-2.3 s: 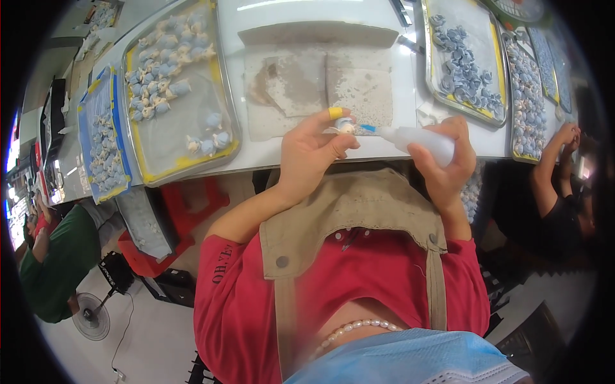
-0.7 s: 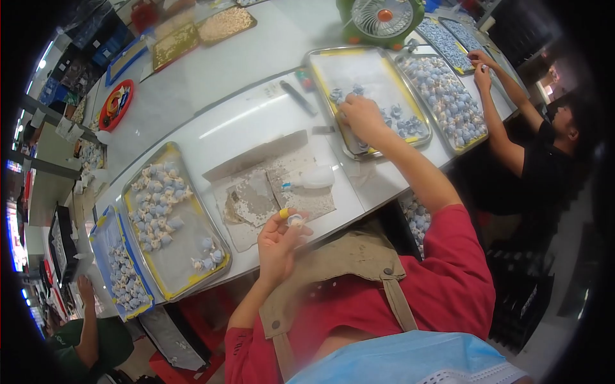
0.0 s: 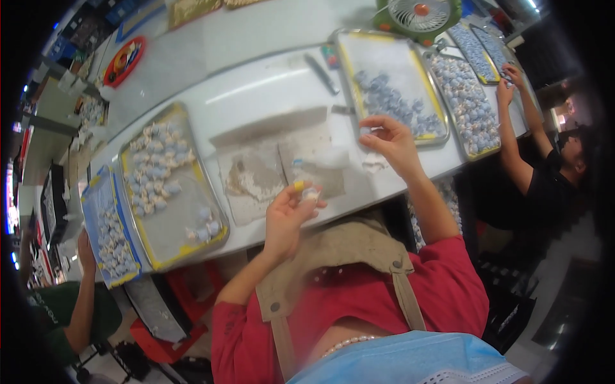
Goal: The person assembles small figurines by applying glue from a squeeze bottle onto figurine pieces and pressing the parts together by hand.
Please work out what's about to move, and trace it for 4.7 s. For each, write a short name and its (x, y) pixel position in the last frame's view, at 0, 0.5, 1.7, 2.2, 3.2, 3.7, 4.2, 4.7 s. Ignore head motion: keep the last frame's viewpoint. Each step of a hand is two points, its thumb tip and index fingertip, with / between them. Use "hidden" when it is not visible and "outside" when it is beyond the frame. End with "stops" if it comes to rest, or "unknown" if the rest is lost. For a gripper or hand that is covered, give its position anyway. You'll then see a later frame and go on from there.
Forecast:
white squeeze glue bottle with blue nozzle: (327, 161) (327, 161) (327, 161) (327, 161) (332, 157) (337, 162) (343, 152) (360, 167)
small blue and cream figurine: (310, 195) (314, 195) (323, 209) (312, 208) (189, 214) stops
small blue and cream figurine: hidden hidden hidden hidden (282, 190) (313, 189) (297, 190) (299, 193)
small blue figurine hair piece: (366, 132) (320, 198) (325, 211) (311, 211) hidden hidden hidden hidden
left hand: (311, 201)/(308, 183) (316, 205)/(312, 182) (329, 220)/(327, 196) (312, 217)/(311, 199) (274, 194)/(282, 176) (308, 192)/(312, 178) (297, 190)/(302, 180) (306, 201)/(302, 179)
right hand: (365, 137)/(363, 124) (327, 203)/(327, 189) (332, 215)/(317, 190) (323, 213)/(307, 191) (334, 170)/(341, 148) (339, 169)/(346, 151) (338, 157)/(341, 149) (365, 167)/(364, 156)

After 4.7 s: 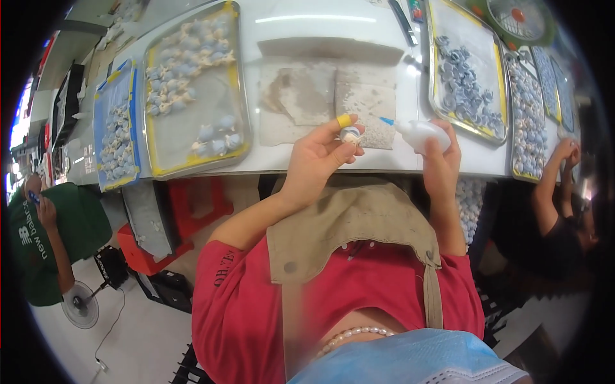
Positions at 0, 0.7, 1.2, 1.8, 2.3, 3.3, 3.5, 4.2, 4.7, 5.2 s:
white squeeze glue bottle with blue nozzle: (421, 134) (419, 120) (417, 155) (416, 151) (361, 127) stops
small blue and cream figurine: (350, 135) (354, 106) (347, 139) (345, 138) (344, 147) (353, 141) (354, 140) (362, 148) stops
left hand: (355, 147)/(356, 122) (361, 123)/(357, 98) (352, 151)/(350, 127) (347, 148)/(346, 128) (343, 158)/(344, 135) (358, 153)/(358, 126) (355, 152)/(356, 123) (365, 164)/(368, 135) (358, 156)/(361, 130) (360, 164)/(364, 136)
right hand: (425, 136)/(427, 124) (408, 125)/(429, 115) (405, 156)/(425, 147) (406, 150)/(424, 143) (430, 99)/(440, 92) (368, 160)/(366, 140) (369, 157)/(373, 141) (377, 160)/(379, 153) (372, 160)/(377, 146) (367, 162)/(378, 147)

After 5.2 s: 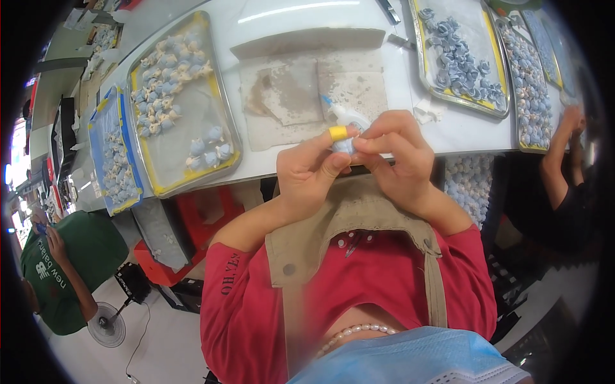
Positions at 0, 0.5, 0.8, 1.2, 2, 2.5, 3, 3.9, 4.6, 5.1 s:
white squeeze glue bottle with blue nozzle: (350, 115) (350, 115) (350, 115) (355, 121) (385, 113) (422, 129) (410, 149) (410, 144) (359, 83) (359, 83)
small blue and cream figurine: (343, 145) (351, 159) (358, 160) (174, 136) (178, 159) (180, 171) stops
small blue and cream figurine: hidden hidden hidden hidden hidden (348, 140) (337, 144) (335, 140) (318, 135) (339, 124)
small blue figurine hair piece: (345, 148) (354, 161) (359, 163) (175, 137) hidden hidden hidden hidden hidden hidden
left hand: (346, 159)/(348, 128) (354, 171)/(360, 144) (355, 170)/(365, 150) (185, 137)/(176, 126) (186, 104)/(178, 93) (353, 149)/(351, 126) (348, 153)/(340, 130) (344, 149)/(337, 129) (324, 145)/(320, 124) (343, 138)/(337, 113)
right hand: (355, 155)/(363, 138) (356, 169)/(343, 134) (364, 163)/(350, 137) (361, 135)/(369, 99) (379, 125)/(388, 108) (418, 136)/(426, 120) (397, 153)/(418, 138) (397, 146)/(416, 134) (421, 71)/(424, 62) (433, 66)/(425, 51)

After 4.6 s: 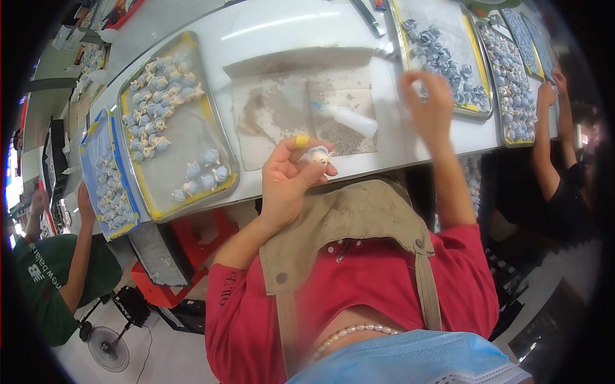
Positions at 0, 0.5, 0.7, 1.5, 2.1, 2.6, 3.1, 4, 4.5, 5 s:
white squeeze glue bottle with blue nozzle: (352, 120) (352, 120) (352, 120) (352, 120) (352, 120) (352, 120) (352, 120) (357, 97) (406, 125) (401, 156)
small blue and cream figurine: (318, 156) (335, 142) (348, 135) (336, 145) (354, 162) (366, 174) (242, 139) (178, 180) stops
small blue and cream figurine: hidden hidden hidden hidden hidden hidden hidden (264, 145) (342, 146) (333, 151)
small blue figurine hair piece: hidden (409, 72) (378, 128) (339, 149) (355, 165) (365, 176) (245, 136) hidden hidden hidden
left hand: (322, 164)/(317, 143) (340, 155)/(332, 131) (354, 154)/(342, 121) (341, 158)/(335, 130) (353, 173)/(356, 145) (368, 185)/(370, 164) (255, 149)/(247, 133) (242, 143)/(250, 132) (345, 151)/(344, 131) (342, 161)/(334, 136)
right hand: (408, 83)/(410, 74) (420, 78)/(412, 64) (384, 132)/(376, 119) (355, 157)/(352, 142) (362, 158)/(357, 125) (368, 181)/(355, 150) (347, 148)/(337, 101) (368, 105)/(372, 83) (404, 132)/(406, 119) (395, 159)/(412, 143)

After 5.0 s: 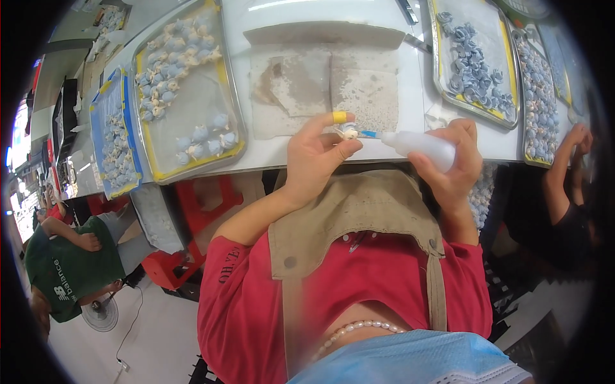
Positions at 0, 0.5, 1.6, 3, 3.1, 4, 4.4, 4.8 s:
white squeeze glue bottle with blue nozzle: (421, 148) hidden (371, 83) stops
small blue and cream figurine: (348, 132) (342, 131) (327, 135) (355, 128) (355, 127) (381, 154) (392, 167) (187, 110)
small blue figurine hair piece: hidden hidden hidden (357, 131) (355, 131) (380, 156) (391, 169) (190, 109)
left hand: (356, 144)/(351, 116) (352, 144)/(345, 118) (330, 154)/(329, 125) (358, 141)/(357, 112) (358, 141)/(357, 111) (378, 169)/(384, 140) (385, 174)/(395, 154) (201, 109)/(193, 102)

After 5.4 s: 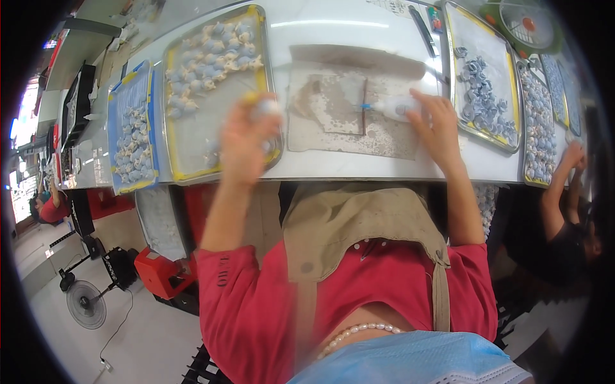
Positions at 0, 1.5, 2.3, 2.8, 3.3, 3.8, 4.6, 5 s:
white squeeze glue bottle with blue nozzle: (398, 107) (438, 160) (401, 108) (393, 109) stops
small blue and cream figurine: (268, 108) (374, 146) (384, 153) (390, 146) (394, 141) (388, 144) (405, 163) (412, 171)
small blue figurine hair piece: hidden hidden hidden hidden (401, 141) (391, 148) (406, 166) (412, 174)
left hand: (267, 117)/(258, 95) (377, 154)/(374, 134) (386, 161)/(386, 142) (393, 153)/(393, 137) (389, 141)/(394, 130) (386, 150)/(388, 130) (405, 171)/(413, 147) (411, 183)/(416, 160)
right hand: (412, 112)/(415, 94) (429, 162)/(447, 151) (418, 105)/(424, 94) (461, 83)/(455, 66) (405, 149)/(413, 142) (399, 156)/(405, 144) (409, 177)/(401, 133) (415, 182)/(408, 150)

